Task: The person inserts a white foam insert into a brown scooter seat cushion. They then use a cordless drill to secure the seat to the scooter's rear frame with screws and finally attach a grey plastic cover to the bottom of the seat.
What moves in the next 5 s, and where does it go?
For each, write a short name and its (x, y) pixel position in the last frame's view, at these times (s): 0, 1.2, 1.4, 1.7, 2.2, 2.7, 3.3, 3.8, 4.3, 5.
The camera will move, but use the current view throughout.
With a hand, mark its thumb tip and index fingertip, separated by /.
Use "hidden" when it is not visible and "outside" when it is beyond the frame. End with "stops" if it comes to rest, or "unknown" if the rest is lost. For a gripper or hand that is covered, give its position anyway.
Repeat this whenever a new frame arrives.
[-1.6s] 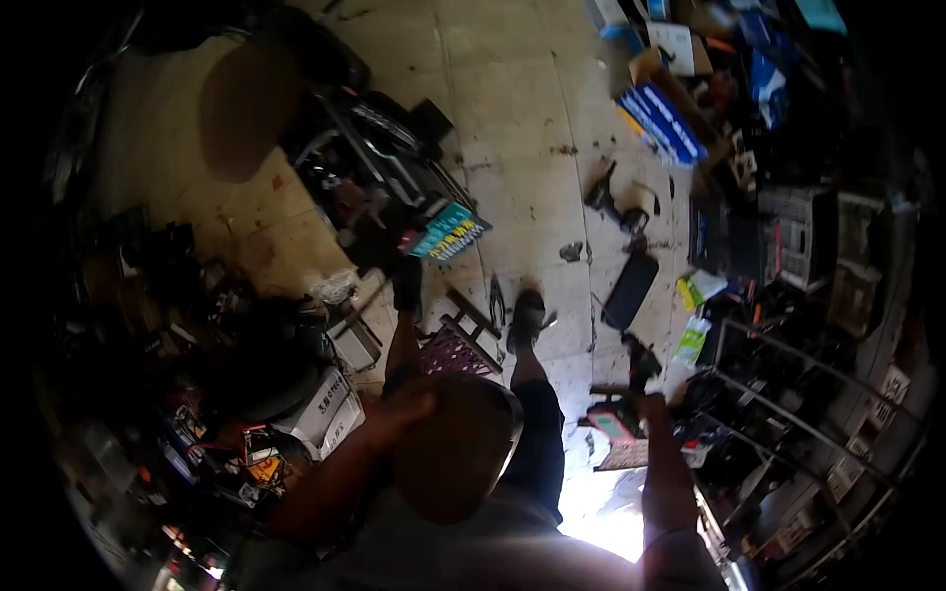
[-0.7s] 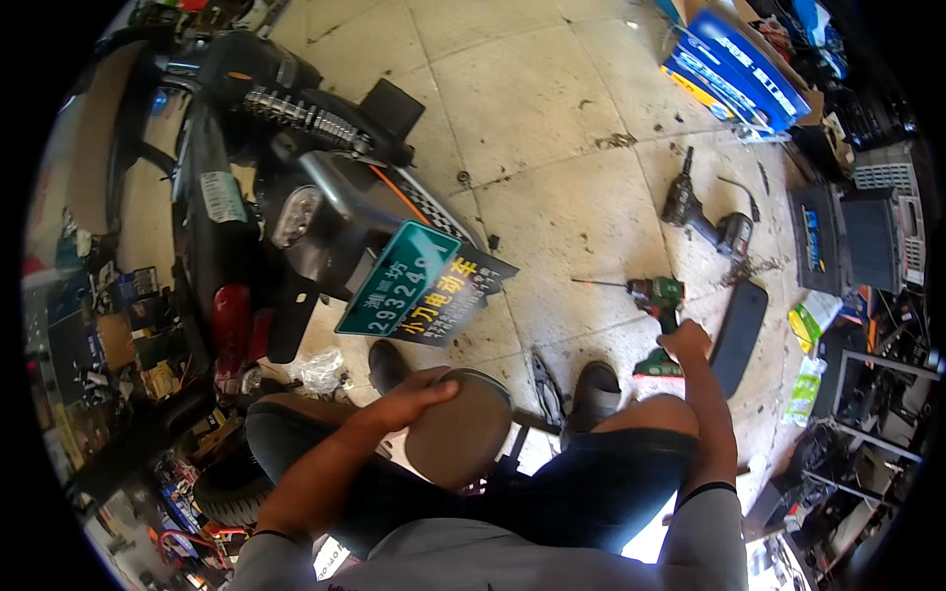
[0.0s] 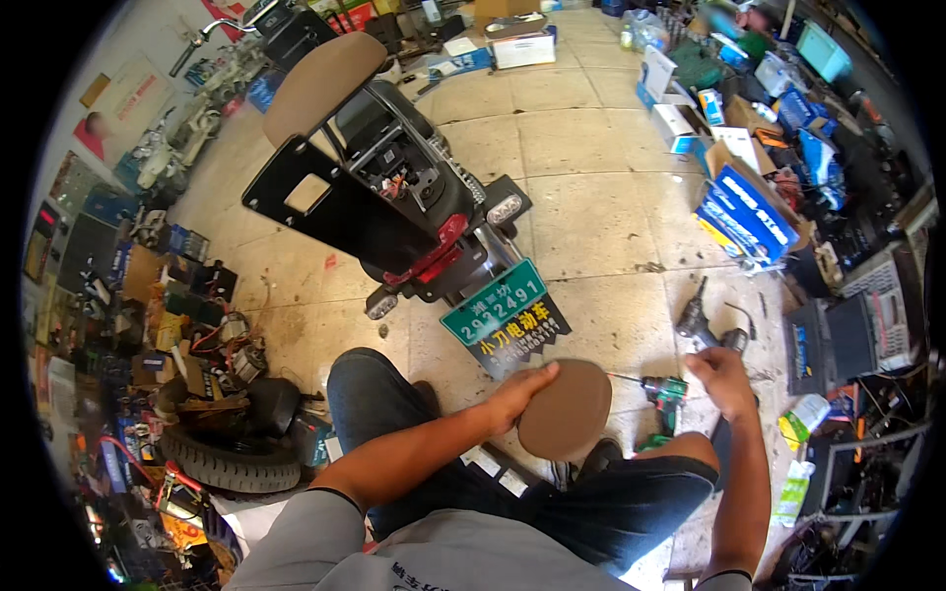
brown cushion with white base: (565, 409) (599, 538) (597, 536) (579, 528) (604, 531) (728, 553) (636, 484) (575, 442) (437, 373) (384, 309)
grey plastic cover: hidden (523, 388) (524, 385) (528, 379) (544, 385) (580, 529) (581, 578) (552, 566) stops
left hand: (552, 363)/(566, 380) (494, 353)/(517, 345) (494, 359)/(514, 343) (495, 360)/(515, 342) (514, 365)/(531, 351) (585, 503)/(605, 484) (604, 569)/(647, 549) (515, 433)/(578, 404) (388, 373)/(410, 300) (341, 412)/(304, 329)
right hand: (688, 364)/(692, 370) (607, 560)/(628, 552) (630, 563)/(654, 549) (604, 515)/(647, 501) (602, 575)/(642, 562) outside (681, 549)/(690, 543) (651, 483)/(651, 506) (550, 410)/(546, 360) (539, 305)/(483, 217)

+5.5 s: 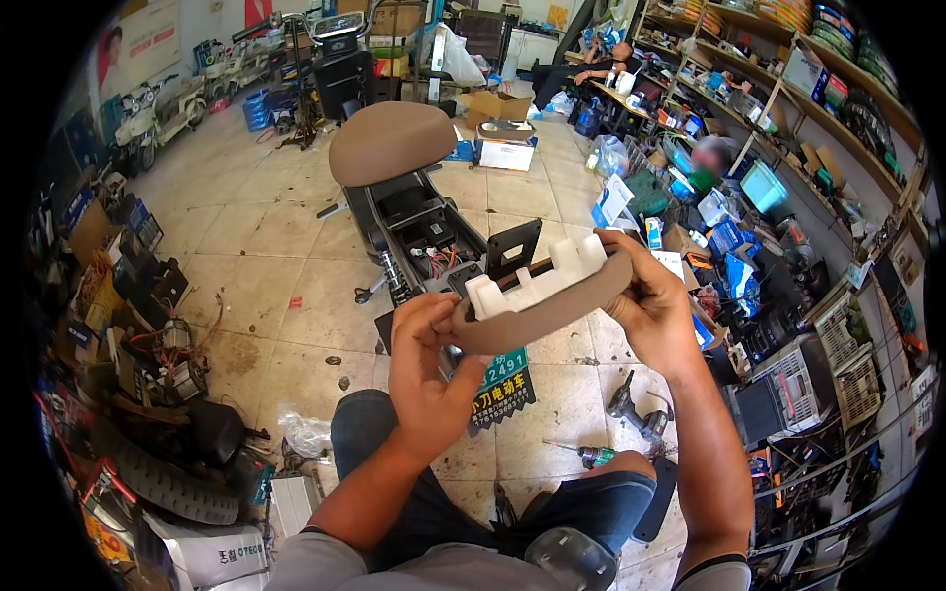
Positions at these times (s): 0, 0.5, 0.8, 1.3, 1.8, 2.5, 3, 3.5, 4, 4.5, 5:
brown cushion with white base: (542, 295) (517, 243) (539, 283) (561, 371) (536, 433) (400, 513) (383, 539) (391, 537) stops
grey plastic cover: (571, 560) (571, 560) (571, 560) (571, 560) (571, 560) (598, 528) (685, 481) (676, 460) (552, 439) (423, 378) (435, 212)
small dark screws: hidden hidden hidden hidden hidden hidden hidden hidden hidden (580, 430) (557, 449)
left hand: (487, 352)/(450, 303) (477, 302)/(455, 262) (488, 347)/(459, 289) (546, 446)/(573, 428) (503, 448)/(501, 393) (369, 527)/(394, 468) (333, 525)/(358, 504) (390, 500)/(389, 462) (522, 437)/(528, 392) (371, 377)/(385, 346) (399, 245)/(388, 218)
right hand: (592, 293)/(599, 236) (573, 242)/(578, 206) (589, 288)/(596, 234) (601, 423)/(608, 370) (591, 478)/(605, 442) (633, 526)/(635, 532) (680, 505)/(672, 507) (670, 484)/(664, 483) (593, 429)/(601, 426) (590, 416)/(585, 414) (557, 438)/(548, 438)

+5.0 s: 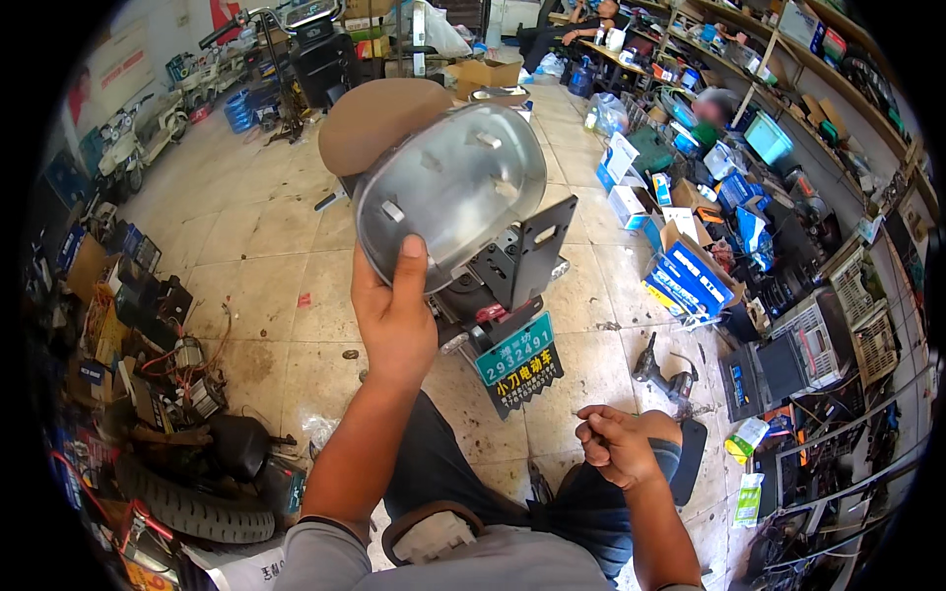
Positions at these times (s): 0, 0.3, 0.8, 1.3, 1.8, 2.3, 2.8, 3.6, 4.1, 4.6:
brown cushion with white base: (432, 533) (432, 533) (432, 533) (432, 533) (433, 539) (442, 510) (559, 387) (495, 375) (417, 209) (523, 188)
grey plastic cover: (451, 197) (382, 235) (334, 335) (340, 339) (340, 340) (350, 331) (437, 507) (440, 520) stops
small dark screws: (594, 428) (597, 444) (574, 452) (508, 493) hidden hidden hidden hidden hidden (577, 344)
left hand: (410, 237)/(393, 207) (345, 275)/(346, 252) (302, 366)/(312, 354) (308, 373)/(316, 354) (307, 374)/(316, 356) (310, 362)/(323, 342) (399, 509)/(393, 491) (437, 444)/(437, 354) (383, 239)/(379, 190) (486, 237)/(478, 180)
right hand: (593, 417)/(584, 419) (596, 428)/(584, 433) (579, 443)/(566, 441) (520, 492)/(520, 496) (470, 530)/(471, 513) (481, 495)/(483, 481) (605, 389)/(601, 387) (557, 357)/(550, 349) (570, 335)/(559, 327) (587, 346)/(574, 337)

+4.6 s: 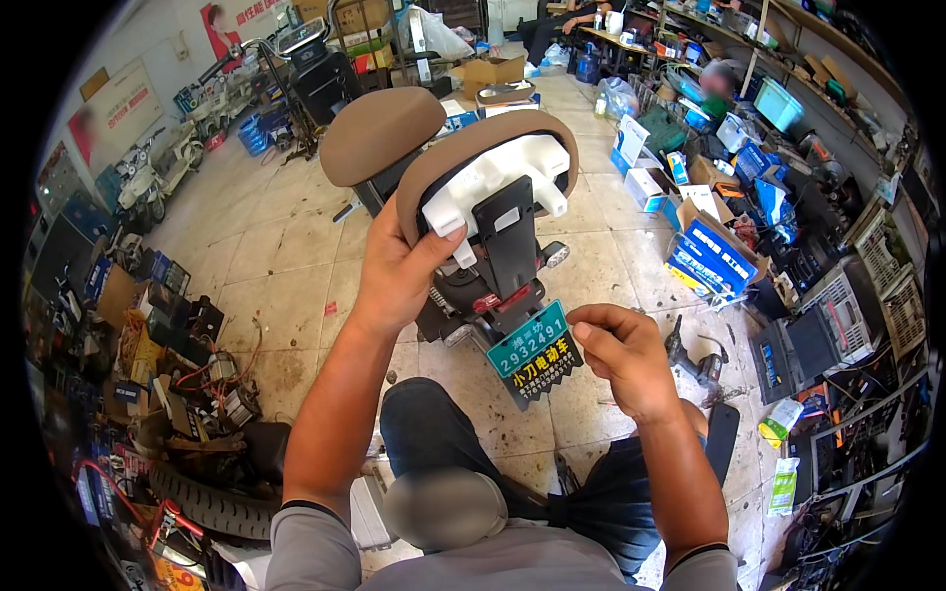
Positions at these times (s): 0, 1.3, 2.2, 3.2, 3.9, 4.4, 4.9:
brown cushion with white base: (488, 177) (485, 180) (432, 152) (485, 185) (405, 214) (387, 228) (418, 181)
small dark screws: (571, 328) (534, 436) hidden hidden hidden hidden hidden
left hand: (457, 228)/(449, 176) (460, 249)/(449, 185) (410, 200)/(394, 151) (463, 247)/(448, 188) (390, 252)/(400, 233) (379, 267)/(356, 231) (382, 204)/(398, 177)
right hand: (578, 329)/(568, 321) (535, 429)/(522, 424) (530, 446)/(521, 439) (532, 437)/(527, 439) stops

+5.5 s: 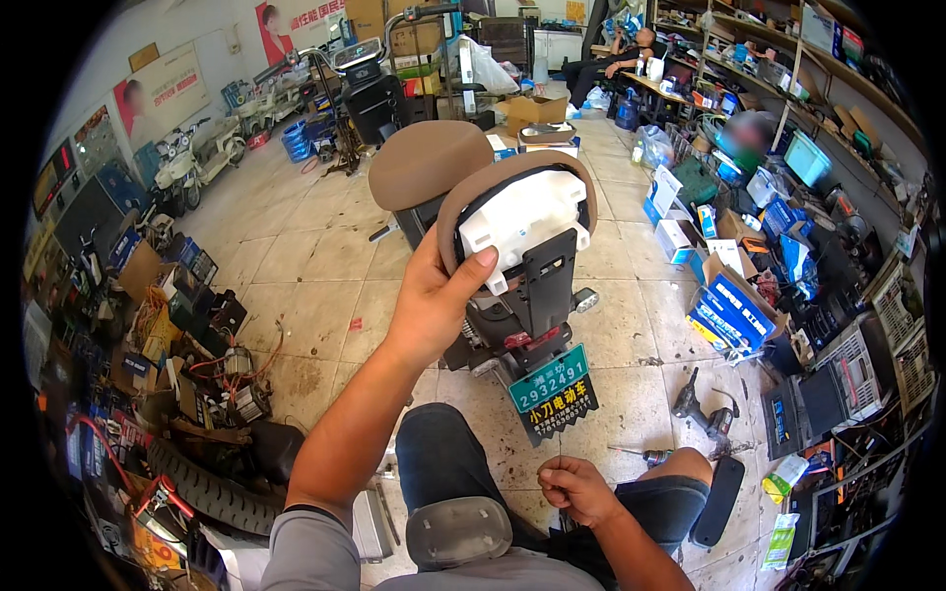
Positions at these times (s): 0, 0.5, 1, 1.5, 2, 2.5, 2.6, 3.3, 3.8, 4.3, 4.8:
brown cushion with white base: (517, 219) (529, 221) (533, 227) (533, 227) (481, 161) (507, 216) (512, 215) (518, 246) (515, 257) (519, 228) (520, 231)
small dark screws: hidden hidden hidden (586, 260) (612, 277) (623, 293) (629, 301) (648, 313) (608, 331) (609, 333) (624, 333)
left hand: (492, 248)/(486, 214) (502, 266)/(491, 219) (510, 272)/(497, 225) (515, 272)/(499, 223) (454, 169)/(435, 121) (547, 195)/(542, 167) (557, 199)/(552, 173) (558, 242)/(554, 213) (561, 255)/(553, 229) (562, 224)/(556, 194) (562, 229)/(552, 197)
right hand: (545, 473)/(541, 475) (547, 469)/(543, 467) (592, 385)/(582, 382) (592, 268)/(593, 255) (615, 285)/(616, 273) (626, 304)/(626, 292) (631, 310)/(632, 298) (650, 321)/(651, 307) (610, 340)/(610, 327) (611, 342)/(611, 328) (625, 344)/(624, 329)

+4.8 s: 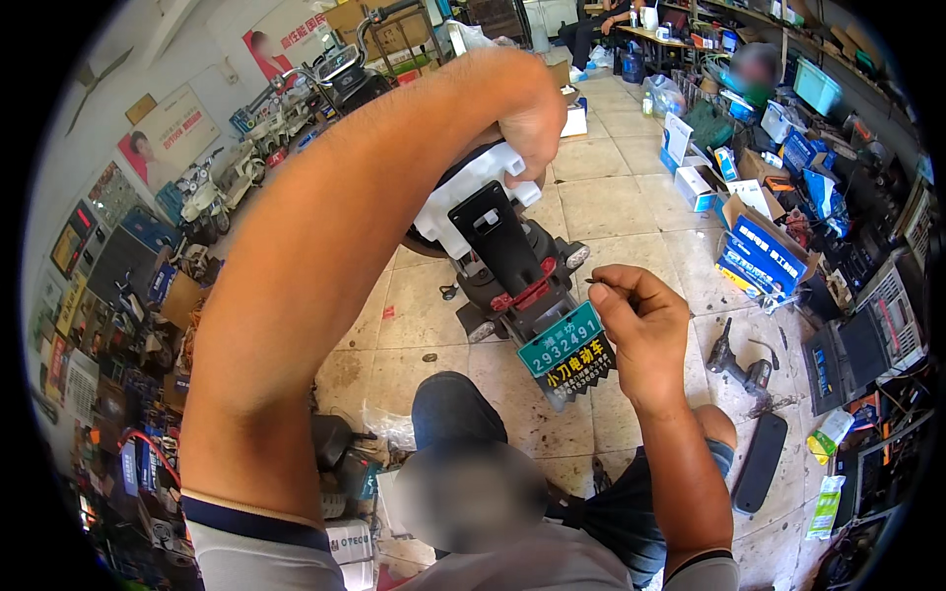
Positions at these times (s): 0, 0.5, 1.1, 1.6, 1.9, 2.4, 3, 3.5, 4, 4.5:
brown cushion with white base: (470, 195) (478, 222) (481, 149) (471, 186) (471, 190) (470, 188) (458, 194) (451, 182) (453, 187) (465, 189)
small dark screws: (591, 281) (592, 281) (595, 284) (542, 252) (529, 257) (482, 226) (476, 220) hidden hidden hidden
left hand: (506, 185)/(500, 157) (524, 212)/(512, 190) (460, 153)/(439, 124) (444, 229)/(416, 204) (445, 232)/(418, 208) (442, 227)/(417, 203) (441, 219)/(423, 195) (452, 216)/(438, 193) (457, 227)/(437, 199) (460, 232)/(442, 198)
right hand: (592, 292)/(593, 277) (595, 292)/(596, 278) (595, 295)/(596, 282) (542, 264)/(548, 249) (519, 269)/(529, 251) (482, 246)/(493, 230) (471, 239)/(483, 218) (488, 220)/(505, 198) (499, 213)/(514, 194) (490, 214)/(502, 214)

